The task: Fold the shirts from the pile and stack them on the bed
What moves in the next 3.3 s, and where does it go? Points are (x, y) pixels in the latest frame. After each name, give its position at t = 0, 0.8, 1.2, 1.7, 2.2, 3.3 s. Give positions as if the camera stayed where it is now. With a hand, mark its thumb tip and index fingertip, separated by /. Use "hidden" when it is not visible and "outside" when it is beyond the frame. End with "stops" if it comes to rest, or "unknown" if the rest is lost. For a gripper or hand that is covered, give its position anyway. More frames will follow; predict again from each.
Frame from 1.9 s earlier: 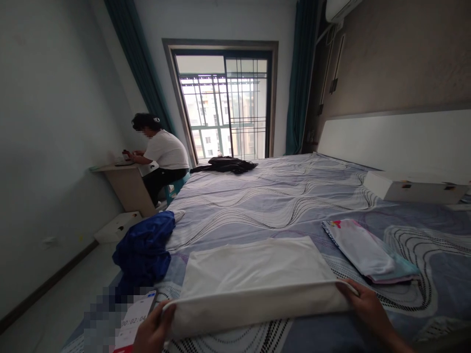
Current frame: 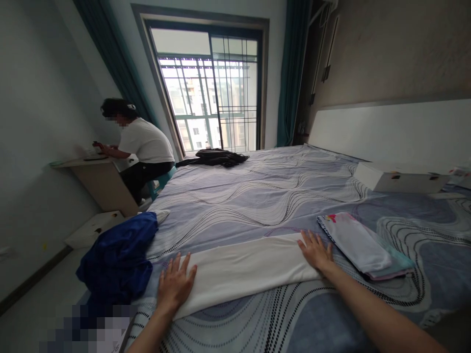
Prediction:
white shirt: (247, 269) (244, 268) (243, 267) (267, 259) (279, 255) (248, 280)
left hand: (193, 265)/(188, 254) (178, 271)/(181, 257) (165, 269)/(170, 257) (178, 272)/(182, 258) (192, 263)/(189, 254) (214, 276)/(213, 269)
right hand: (299, 240)/(302, 231) (206, 323)/(203, 279) (177, 314)/(185, 277) (237, 238)/(234, 245) (303, 252)/(301, 246) unknown

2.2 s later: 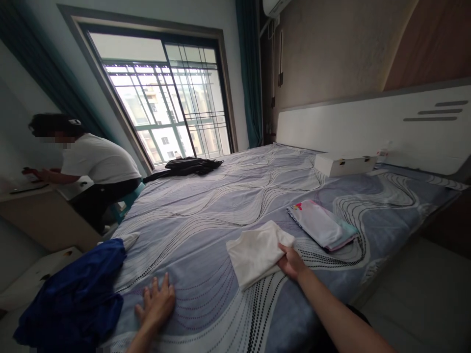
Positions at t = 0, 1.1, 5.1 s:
white shirt: (258, 253) (229, 289) (342, 221)
left hand: (171, 284)/(167, 275) (195, 290)/(194, 284) unknown

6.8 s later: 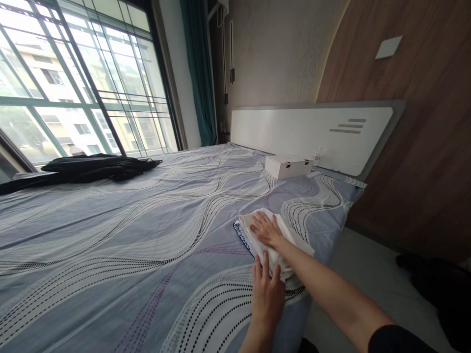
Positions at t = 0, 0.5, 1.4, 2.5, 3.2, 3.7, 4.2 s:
left hand: (276, 281)/(278, 264) (294, 303)/(280, 266) outside outside outside outside outside
right hand: (250, 224)/(252, 214) (244, 244)/(242, 226) outside outside (150, 333)/(147, 327) outside outside/(151, 327)

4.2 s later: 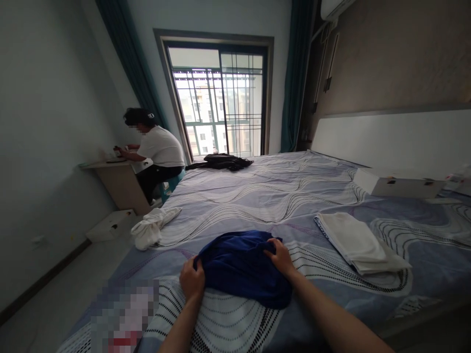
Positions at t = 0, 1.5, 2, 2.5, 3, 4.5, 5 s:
blue polo shirt: (241, 267) (257, 290) (260, 275) (241, 256) (234, 240) (242, 249) (246, 266)
left hand: (198, 258)/(198, 255) (215, 238)/(216, 231) (226, 241)/(226, 242) (217, 223)/(217, 225) (216, 207)/(213, 209) (213, 303)/(219, 281) unknown
right hand: (266, 249)/(266, 242) (287, 240)/(293, 244) (286, 233)/(285, 234) (266, 216)/(266, 217) (254, 197)/(255, 198) (294, 275)/(290, 269) (330, 296)/(323, 297)

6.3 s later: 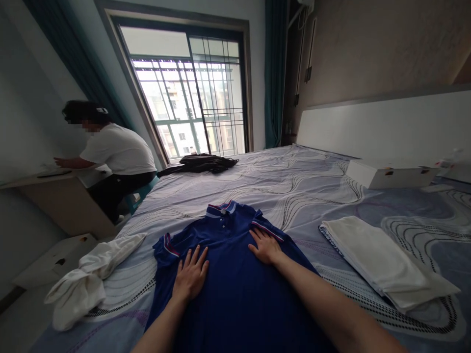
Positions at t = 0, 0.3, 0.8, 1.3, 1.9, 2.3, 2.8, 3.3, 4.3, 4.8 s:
blue polo shirt: (232, 284) (239, 277) (239, 278) (242, 278) (231, 279) (225, 286) (230, 288) (225, 291) (234, 321) (240, 337)
left hand: (207, 261)/(207, 247) (204, 248)/(203, 237) (204, 247)/(202, 235) (205, 247)/(203, 236) (204, 247)/(202, 236) (201, 245)/(193, 235) (140, 253)/(129, 260) (126, 260)/(113, 260) (185, 335)/(179, 307) unknown
right hand: (249, 244)/(251, 230) (268, 217)/(270, 209) (288, 207)/(293, 204) (297, 206)/(304, 202) (241, 218)/(246, 211) (242, 253)/(245, 237) (242, 252)/(245, 237) (242, 252)/(245, 236) (285, 309)/(280, 280) (377, 342)/(375, 346)

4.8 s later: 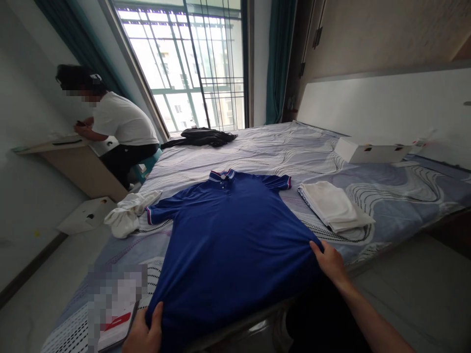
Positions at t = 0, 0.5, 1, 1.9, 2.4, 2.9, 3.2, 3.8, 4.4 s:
blue polo shirt: (232, 245) (233, 244) (233, 229) (232, 219) (235, 217) (236, 216) (228, 216) (228, 220) (227, 222)
right hand: (312, 242)/(312, 248) (291, 252)/(292, 238) (234, 210)/(238, 199) unknown

